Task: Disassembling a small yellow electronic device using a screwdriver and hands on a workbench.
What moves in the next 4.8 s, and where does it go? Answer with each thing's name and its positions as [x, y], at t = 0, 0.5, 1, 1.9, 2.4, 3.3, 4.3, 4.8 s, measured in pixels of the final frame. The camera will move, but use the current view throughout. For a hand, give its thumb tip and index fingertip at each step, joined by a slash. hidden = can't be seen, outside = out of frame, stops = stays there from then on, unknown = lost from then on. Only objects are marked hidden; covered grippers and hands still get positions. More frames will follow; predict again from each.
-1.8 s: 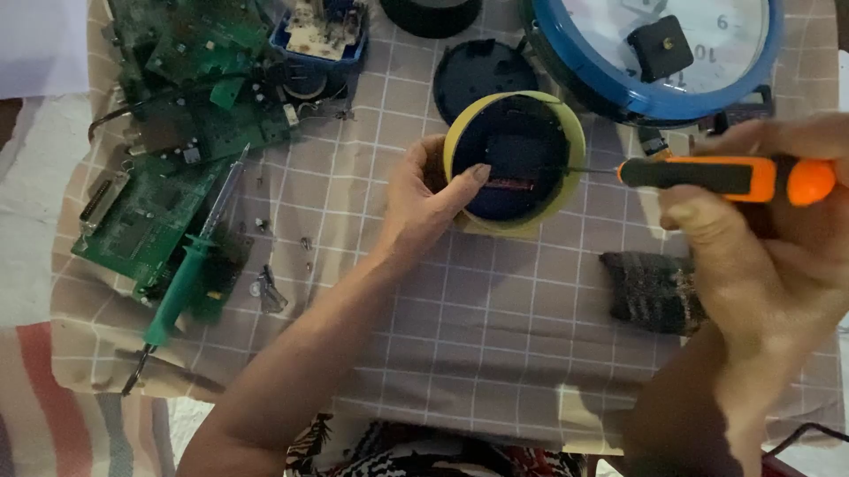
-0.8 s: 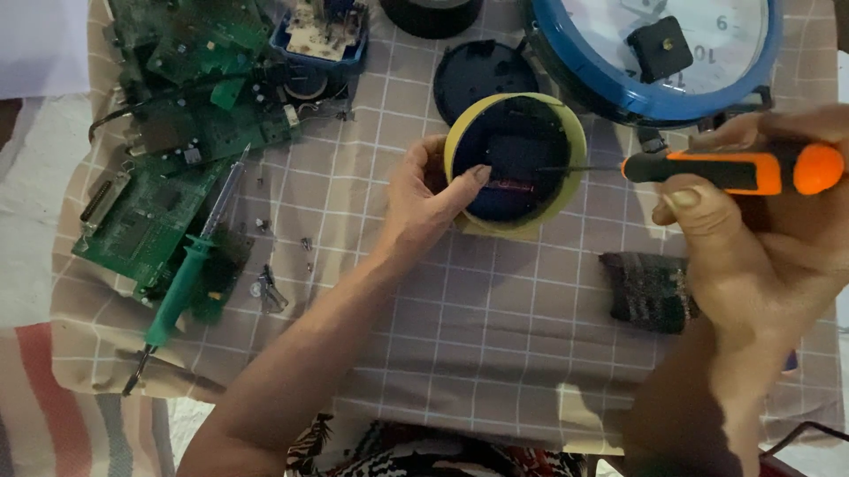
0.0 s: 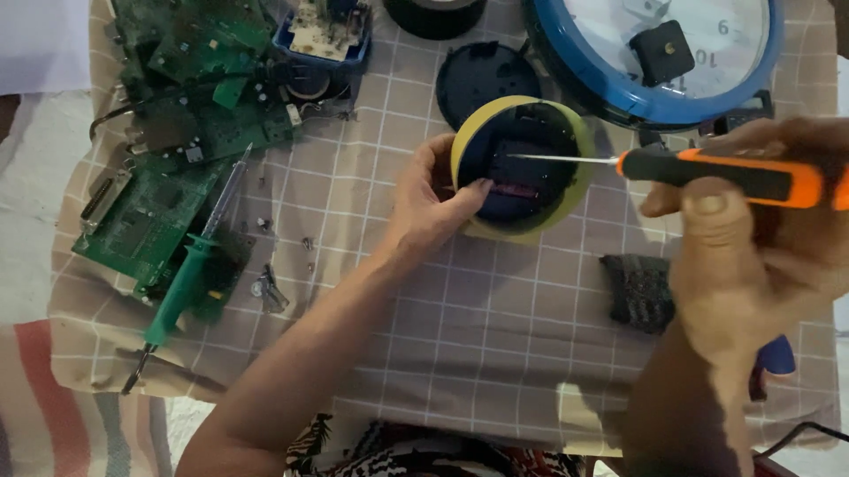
orange and black screwdriver: [699, 170] [683, 172] [655, 178] [653, 185] [655, 184] [660, 160] stops
right hand: [698, 182]/[770, 135] [670, 182]/[746, 137] [667, 209]/[761, 137] [655, 208]/[748, 182] [640, 214]/[746, 178] [680, 190]/[782, 147] [710, 188]/[799, 146] [703, 197]/[792, 149]

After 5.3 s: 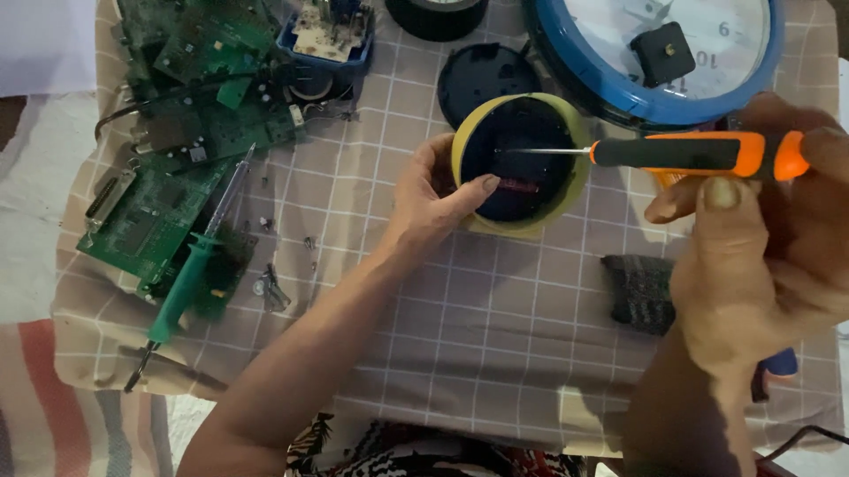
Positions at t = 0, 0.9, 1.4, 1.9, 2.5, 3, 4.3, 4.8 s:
right hand: [728, 187]/[801, 145] [722, 181]/[782, 128] [699, 187]/[817, 155] [709, 191]/[780, 156] [726, 186]/[782, 147] [720, 179]/[804, 149] [729, 171]/[787, 139] [716, 182]/[798, 153]

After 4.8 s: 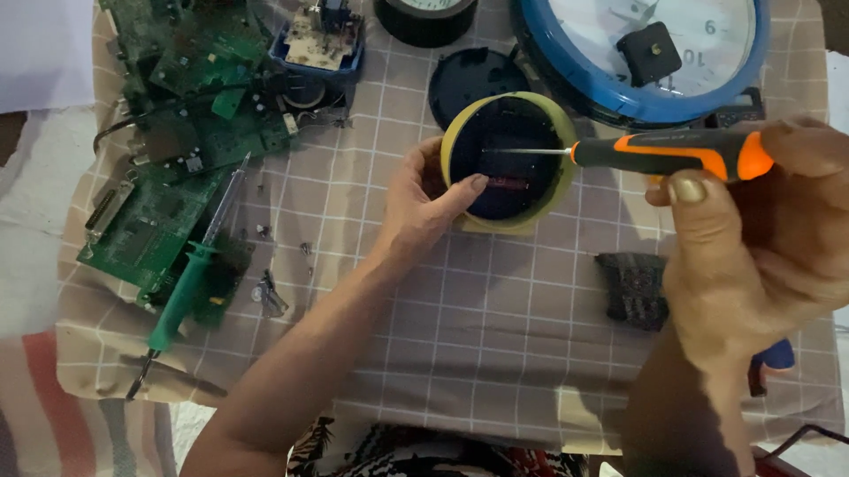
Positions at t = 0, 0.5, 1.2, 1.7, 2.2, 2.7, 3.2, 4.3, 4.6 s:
right hand: [690, 174]/[765, 144] [691, 169]/[769, 147] [702, 165]/[767, 132] [700, 168]/[770, 132] [705, 165]/[772, 131] [709, 165]/[775, 135] [705, 164]/[768, 142] [699, 170]/[775, 139] [717, 174]/[785, 137]

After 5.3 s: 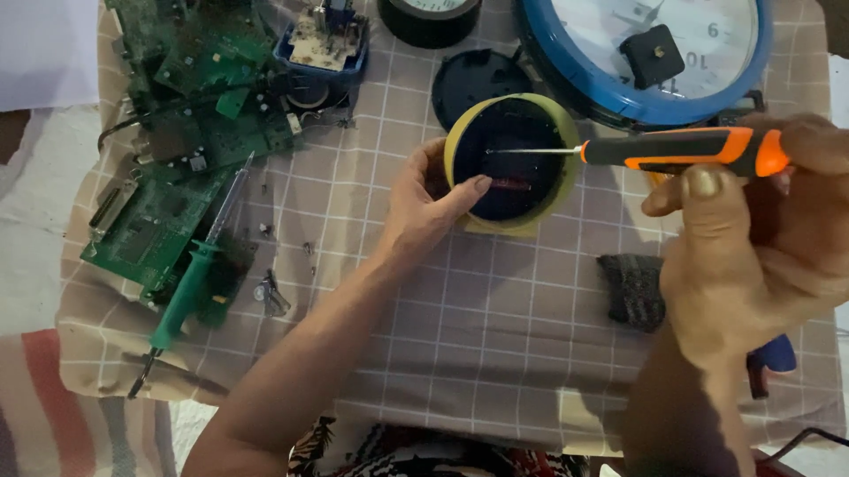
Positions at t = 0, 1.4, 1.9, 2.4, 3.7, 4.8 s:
orange and black screwdriver: [650, 151] [679, 148] [731, 154] [690, 155] [674, 152] [638, 161]
right hand: [706, 171]/[783, 144] [742, 173]/[798, 139] [831, 247]/[801, 195] [761, 175]/[804, 135] [738, 172]/[779, 139] [716, 204]/[760, 143]

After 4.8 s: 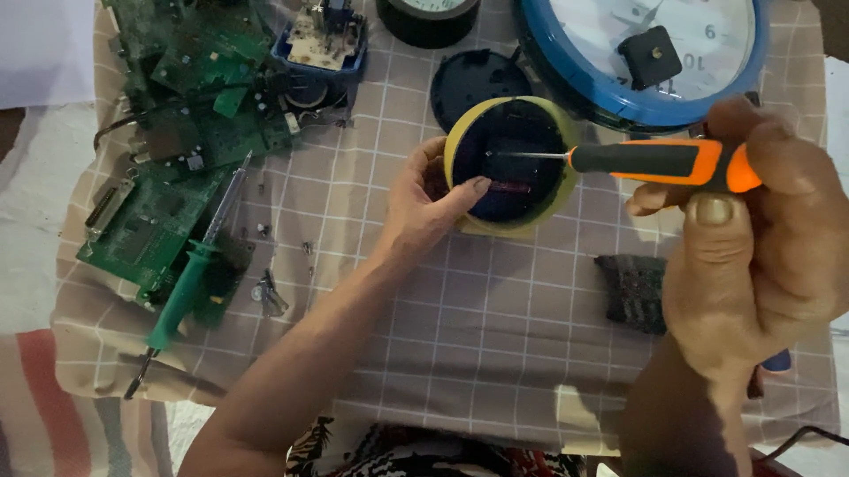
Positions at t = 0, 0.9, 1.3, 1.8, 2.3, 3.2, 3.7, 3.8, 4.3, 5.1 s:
right hand: [714, 203]/[758, 143] [711, 209]/[752, 148] [692, 196]/[772, 161] [685, 197]/[759, 161] [704, 198]/[749, 141] [671, 200]/[754, 155] [683, 184]/[714, 141] [664, 195]/[738, 154] [686, 204]/[730, 141] [645, 202]/[742, 164]

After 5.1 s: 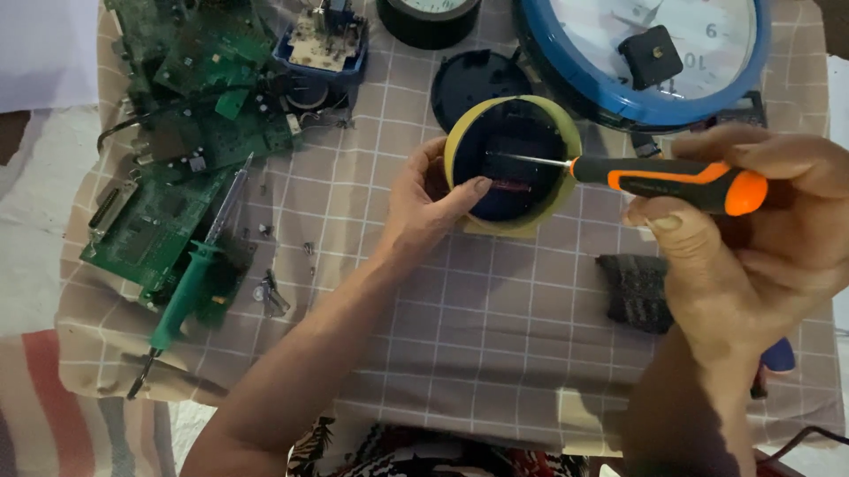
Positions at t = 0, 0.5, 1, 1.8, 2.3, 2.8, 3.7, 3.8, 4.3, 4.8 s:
right hand: [648, 203]/[746, 165] [660, 194]/[729, 148] [669, 209]/[724, 139] [642, 205]/[736, 158] [644, 198]/[731, 150] [626, 211]/[714, 170] [665, 200]/[729, 137] [643, 196]/[721, 144] [658, 192]/[707, 136] [650, 195]/[720, 136]

